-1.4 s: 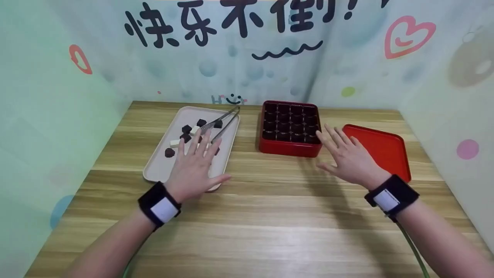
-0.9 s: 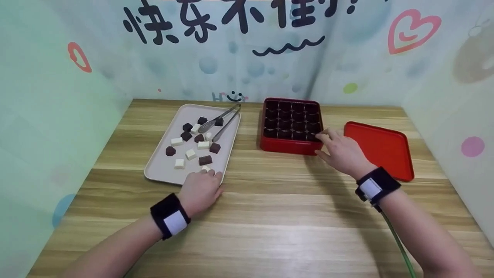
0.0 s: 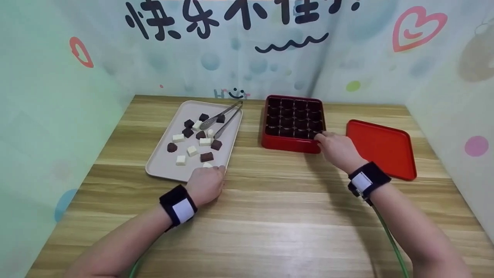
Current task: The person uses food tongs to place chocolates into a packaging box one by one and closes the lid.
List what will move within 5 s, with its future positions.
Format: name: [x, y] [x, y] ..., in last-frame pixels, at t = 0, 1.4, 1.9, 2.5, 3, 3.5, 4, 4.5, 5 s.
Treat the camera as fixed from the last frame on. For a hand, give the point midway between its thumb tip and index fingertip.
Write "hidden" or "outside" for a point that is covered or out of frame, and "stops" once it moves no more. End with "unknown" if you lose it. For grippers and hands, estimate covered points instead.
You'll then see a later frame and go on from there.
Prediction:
beige tray: [196, 141] [237, 133] [262, 132] [289, 134] stops
red compartment box: [293, 124] [304, 174] [301, 189] [289, 200] stops
metal food tongs: [223, 118] [223, 118] [223, 118] [223, 118] [223, 118] [320, 144] [318, 143] [310, 140] [309, 141]
square brown chocolate: [216, 144] [216, 144] [216, 144] [216, 144] [216, 144] [216, 144] [216, 144] [216, 144] [286, 149]
left hand: [220, 172] [219, 168] [230, 158] [246, 153] [249, 152] [251, 172] stops
right hand: [316, 137] [338, 198] [332, 217] [321, 232] [314, 229] [325, 142] [323, 144] [317, 136] [313, 138]

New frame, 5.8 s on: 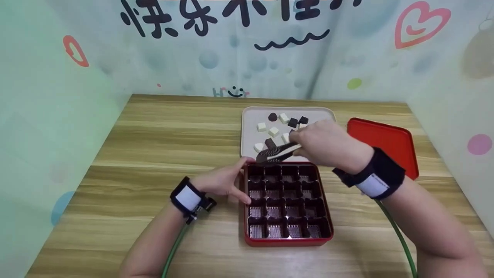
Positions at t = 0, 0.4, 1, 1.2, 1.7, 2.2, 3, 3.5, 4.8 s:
metal food tongs: [286, 151] [266, 166] [257, 167] [266, 157] [298, 135] [286, 141] [300, 152] [281, 170] [320, 120]
square brown chocolate: [262, 160] [257, 176] stops
rectangular brown chocolate: [270, 144] [270, 144] [270, 144] [270, 144] [270, 144] [270, 144] [276, 160] [272, 175] [272, 177]
right hand: [295, 145] [278, 150] [265, 153] [281, 146] [303, 131] [288, 139] [307, 149] [296, 153] [325, 118]

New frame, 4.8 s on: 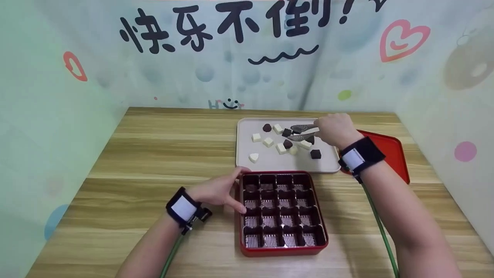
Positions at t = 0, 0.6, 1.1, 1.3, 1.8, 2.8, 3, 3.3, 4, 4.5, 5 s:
metal food tongs: [312, 130] [304, 137] [306, 136] [313, 132] [311, 161] [290, 172] [293, 168] [304, 136] [283, 125] stops
heart-shaped brown chocolate: [288, 144] [287, 144] [289, 143] [293, 139] [287, 170] [284, 181] [283, 184] stops
right hand: [317, 128] [309, 129] [313, 127] [318, 126] [317, 155] [302, 161] [309, 158] [310, 134] [285, 122] [285, 126] [286, 127]

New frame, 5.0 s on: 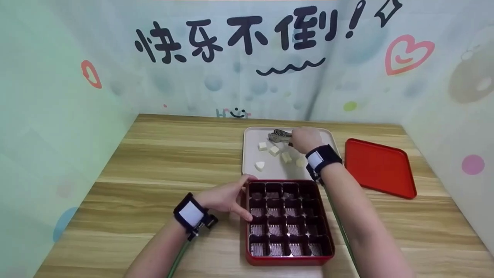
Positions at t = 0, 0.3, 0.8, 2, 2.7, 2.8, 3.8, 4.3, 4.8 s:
metal food tongs: [289, 137] [298, 129] [334, 158] [310, 185] [345, 153] [345, 154] [341, 160] [341, 160] [322, 158]
round brown chocolate: [272, 137] [277, 128] [309, 164] [306, 195] stops
right hand: [293, 137] [301, 128] [341, 156] [321, 170] [349, 148] [348, 149] [347, 156] [345, 157] [328, 154]

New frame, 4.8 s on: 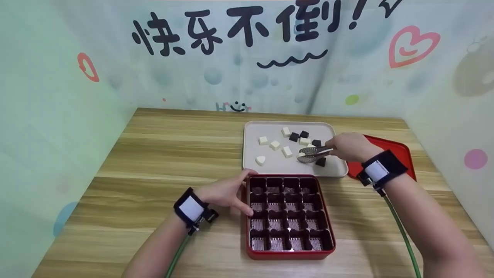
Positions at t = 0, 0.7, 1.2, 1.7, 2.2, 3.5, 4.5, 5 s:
metal food tongs: [323, 152] [308, 159] [277, 192] [259, 197] [257, 201] [295, 144] [277, 150] [296, 171]
round white chocolate: [302, 156] [283, 165] [259, 200] [256, 203] stops
heart-shaped white chocolate: [261, 160] [261, 160] [261, 160] [261, 160] [261, 160] [261, 160] [258, 156] [270, 179]
left hand: [255, 188] [253, 175] stops
right hand: [329, 148] [315, 153] [288, 178] [272, 186] [270, 185] [301, 141] [284, 145] [301, 165]

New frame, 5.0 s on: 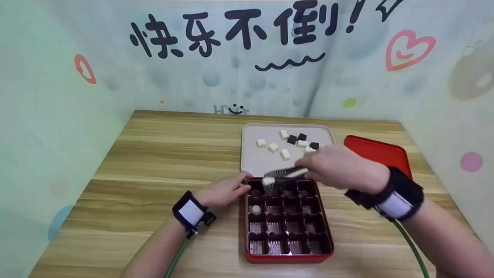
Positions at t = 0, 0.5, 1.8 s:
metal food tongs: [294, 173] [285, 196] [310, 139]
heart-shaped white chocolate: [269, 181] [271, 204] [273, 209]
right hand: [300, 168] [300, 183] [315, 135]

